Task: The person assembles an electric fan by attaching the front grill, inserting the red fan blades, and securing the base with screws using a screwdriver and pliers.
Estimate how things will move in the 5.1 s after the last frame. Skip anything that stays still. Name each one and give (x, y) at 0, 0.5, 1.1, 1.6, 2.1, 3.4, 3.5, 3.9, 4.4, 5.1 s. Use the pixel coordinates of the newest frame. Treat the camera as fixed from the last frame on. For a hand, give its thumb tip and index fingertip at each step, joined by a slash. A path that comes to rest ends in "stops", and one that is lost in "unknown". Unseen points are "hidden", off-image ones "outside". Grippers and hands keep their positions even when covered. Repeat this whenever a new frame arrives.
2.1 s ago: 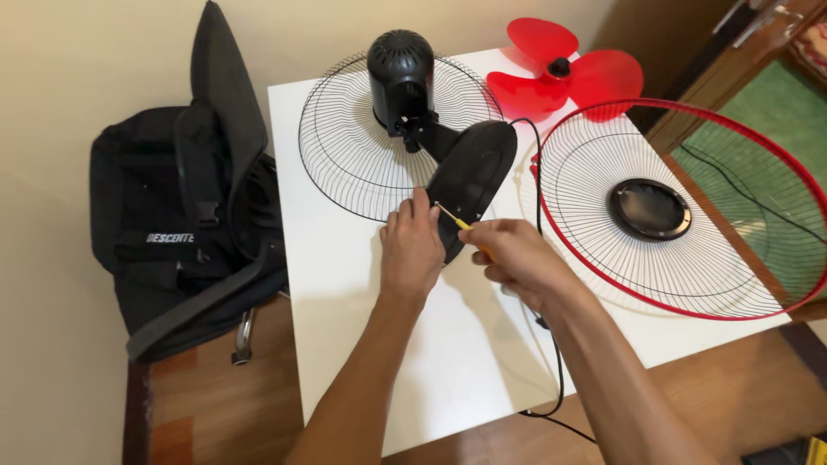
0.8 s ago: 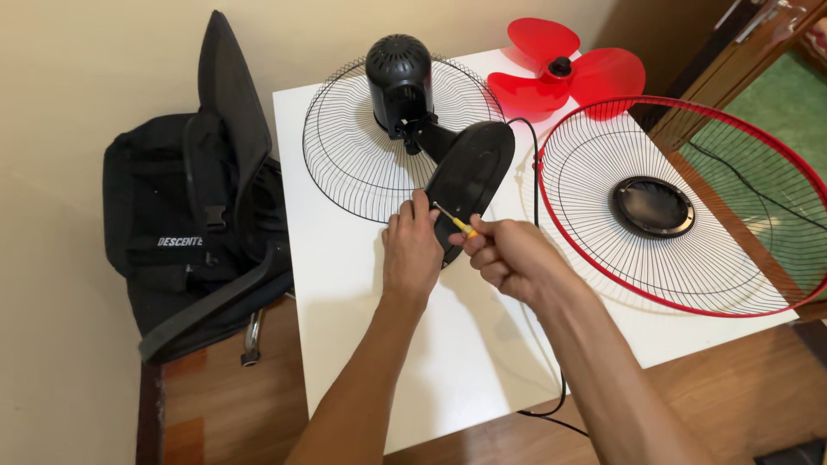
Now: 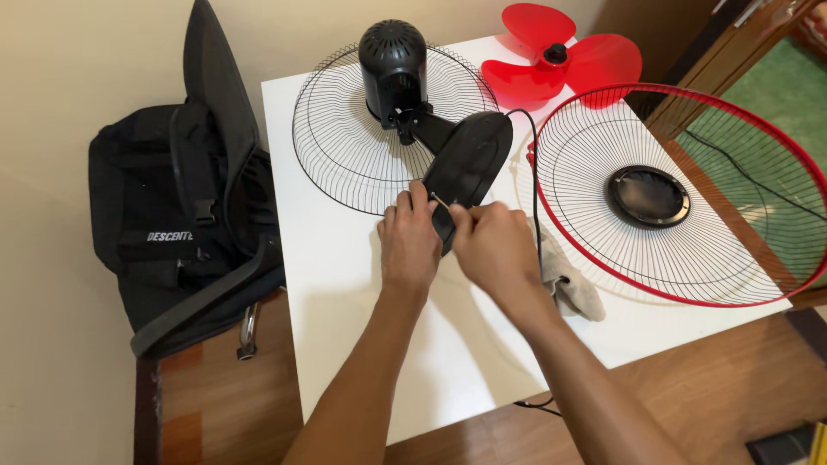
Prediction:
yellow-handled screwdriver: (450, 209) (458, 214) (446, 210) (502, 232) (497, 230) (499, 232) (499, 231) (493, 227) (489, 223) (498, 223)
left hand: (434, 208)/(421, 192) (435, 207)/(419, 189) (434, 206)/(419, 192) (460, 210)/(409, 195) stops
right hand: (466, 214)/(477, 238) (458, 221)/(468, 233) (456, 214)/(463, 236) (508, 237)/(506, 242) (501, 239)/(503, 229) (502, 239)/(507, 226) (501, 239)/(506, 227) (504, 222)/(497, 242) (498, 220)/(504, 232) (502, 214)/(518, 213)

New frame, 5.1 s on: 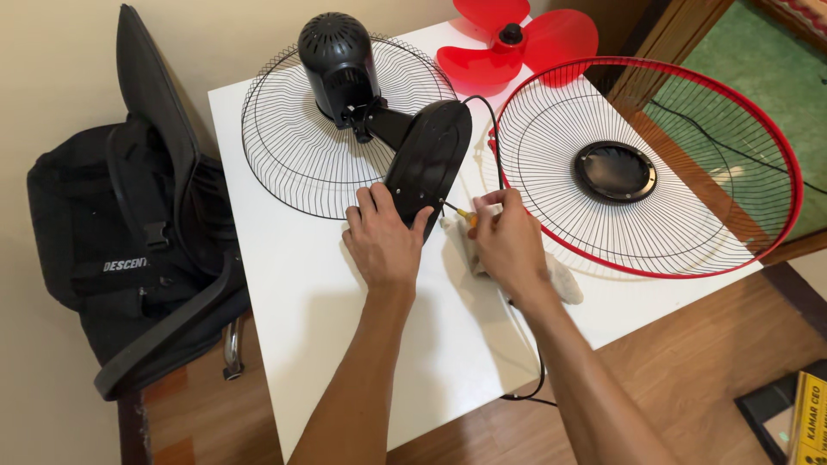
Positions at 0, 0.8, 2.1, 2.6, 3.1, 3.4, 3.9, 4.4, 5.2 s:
yellow-handled screwdriver: (467, 216) (468, 212) (459, 211) (456, 214) (424, 214) (417, 214) (418, 216) (418, 210) (410, 275)
left hand: (427, 207)/(379, 196) (426, 208)/(379, 195) (426, 208)/(381, 199) (425, 210)/(382, 193) (419, 214)/(378, 196) (418, 215)/(377, 196) (418, 213)/(377, 194) (420, 212)/(376, 195) (391, 253)/(360, 215)
right hand: (469, 207)/(485, 204) (469, 204)/(473, 216) (466, 201)/(469, 223) (458, 204)/(444, 220) (420, 217)/(421, 205) (420, 223)/(420, 210) (421, 227)/(419, 211) (421, 216)/(427, 210) (412, 284)/(410, 268)

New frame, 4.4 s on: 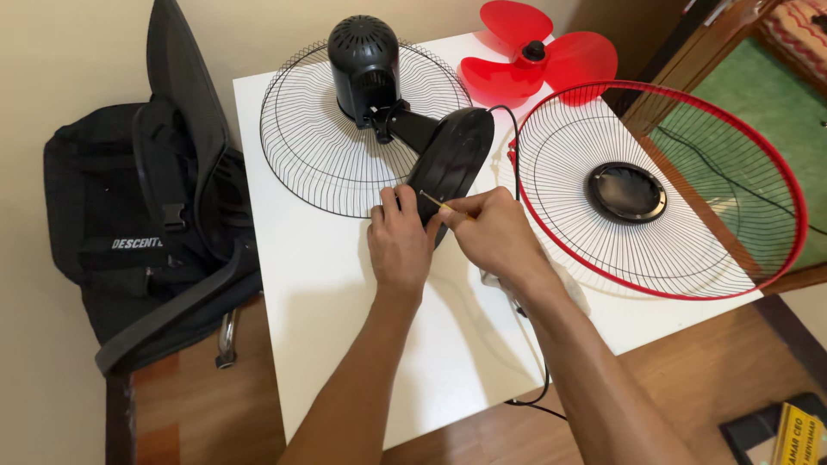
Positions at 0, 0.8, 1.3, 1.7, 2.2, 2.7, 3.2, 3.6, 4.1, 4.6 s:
yellow-handled screwdriver: (445, 208) (433, 271) (433, 270) (430, 270) (429, 267) (431, 274) (430, 266) stops
left hand: (444, 210)/(403, 191) (412, 249)/(385, 210) (410, 246)/(384, 207) (409, 247)/(382, 207) (408, 246)/(382, 209) (408, 246)/(383, 211) stops
right hand: (448, 214)/(452, 208) (435, 280)/(432, 264) (436, 284)/(434, 266) (436, 285)/(433, 267) (437, 272)/(435, 270) (428, 259)/(421, 286) (429, 257)/(444, 254) (427, 256)/(446, 244) (428, 267)/(446, 251) (434, 252)/(443, 265)

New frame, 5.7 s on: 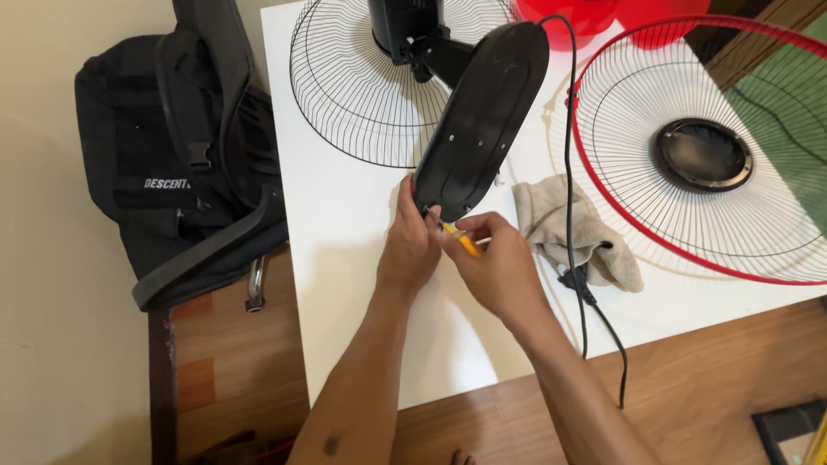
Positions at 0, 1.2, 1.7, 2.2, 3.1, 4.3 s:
yellow-handled screwdriver: (456, 234) (442, 229) (494, 252) (491, 240) (488, 236) (499, 230)
left hand: (433, 211)/(407, 176) (438, 215)/(406, 180) (448, 216)/(410, 175) stops
right hand: (449, 235)/(462, 238) (447, 226)/(448, 246) (493, 259)/(495, 246) (494, 248)/(497, 237) (490, 253)/(487, 230) (504, 213)/(506, 225)

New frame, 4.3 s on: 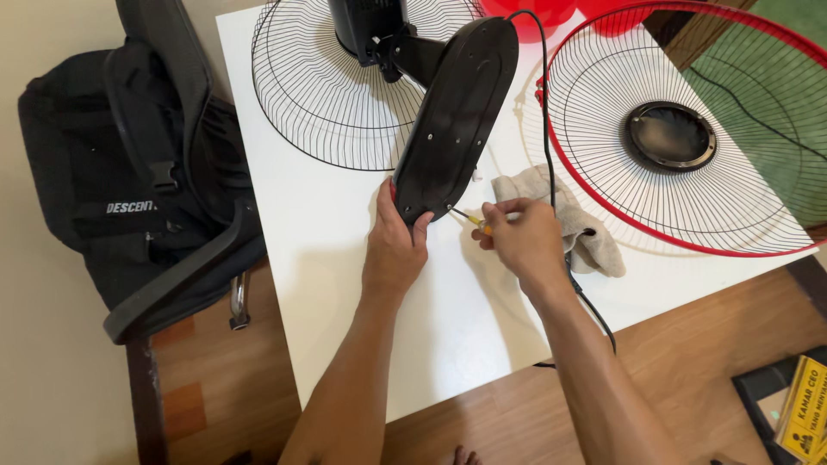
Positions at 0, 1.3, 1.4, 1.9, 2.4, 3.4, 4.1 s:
right hand: (483, 208)/(486, 219) (460, 239)/(469, 219) (469, 233)/(471, 218) (471, 232)/(468, 213) (462, 242)/(469, 215) (466, 221)/(478, 219) (471, 208)/(466, 228)

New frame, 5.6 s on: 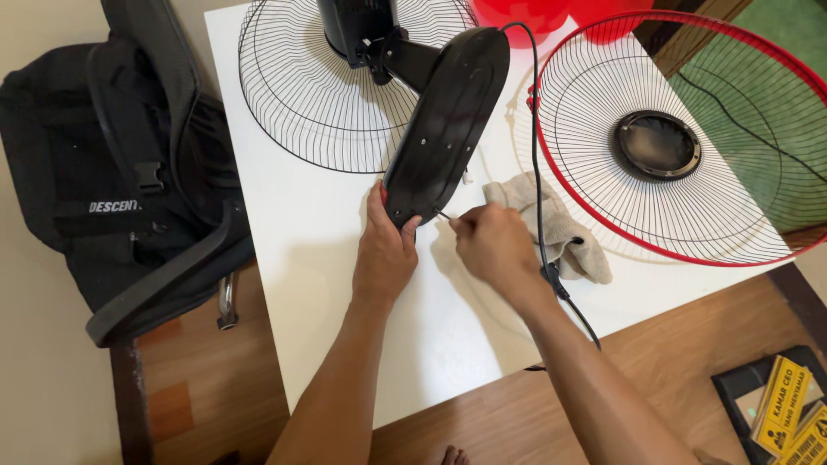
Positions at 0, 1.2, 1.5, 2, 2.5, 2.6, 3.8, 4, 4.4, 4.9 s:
yellow-handled screwdriver: (454, 222) (452, 234) (450, 224) (455, 230) (432, 235) (429, 236) (447, 206) (457, 181) (452, 179) (447, 181)
left hand: (413, 215)/(373, 179) (412, 216)/(373, 179) (412, 216)/(373, 180) (409, 214)/(371, 178) (402, 214)/(377, 179) (403, 216)/(379, 177) (392, 215)/(370, 177) (392, 202)/(362, 167) (425, 153)/(408, 108) (423, 158)/(406, 110)
right hand: (457, 222)/(467, 230) (455, 228)/(447, 243) (458, 223)/(457, 241) (457, 219)/(445, 236) (432, 244)/(433, 235) (430, 245)/(431, 231) (451, 219)/(453, 208) (455, 196)/(462, 178) (452, 197)/(452, 173) (447, 200)/(449, 176)

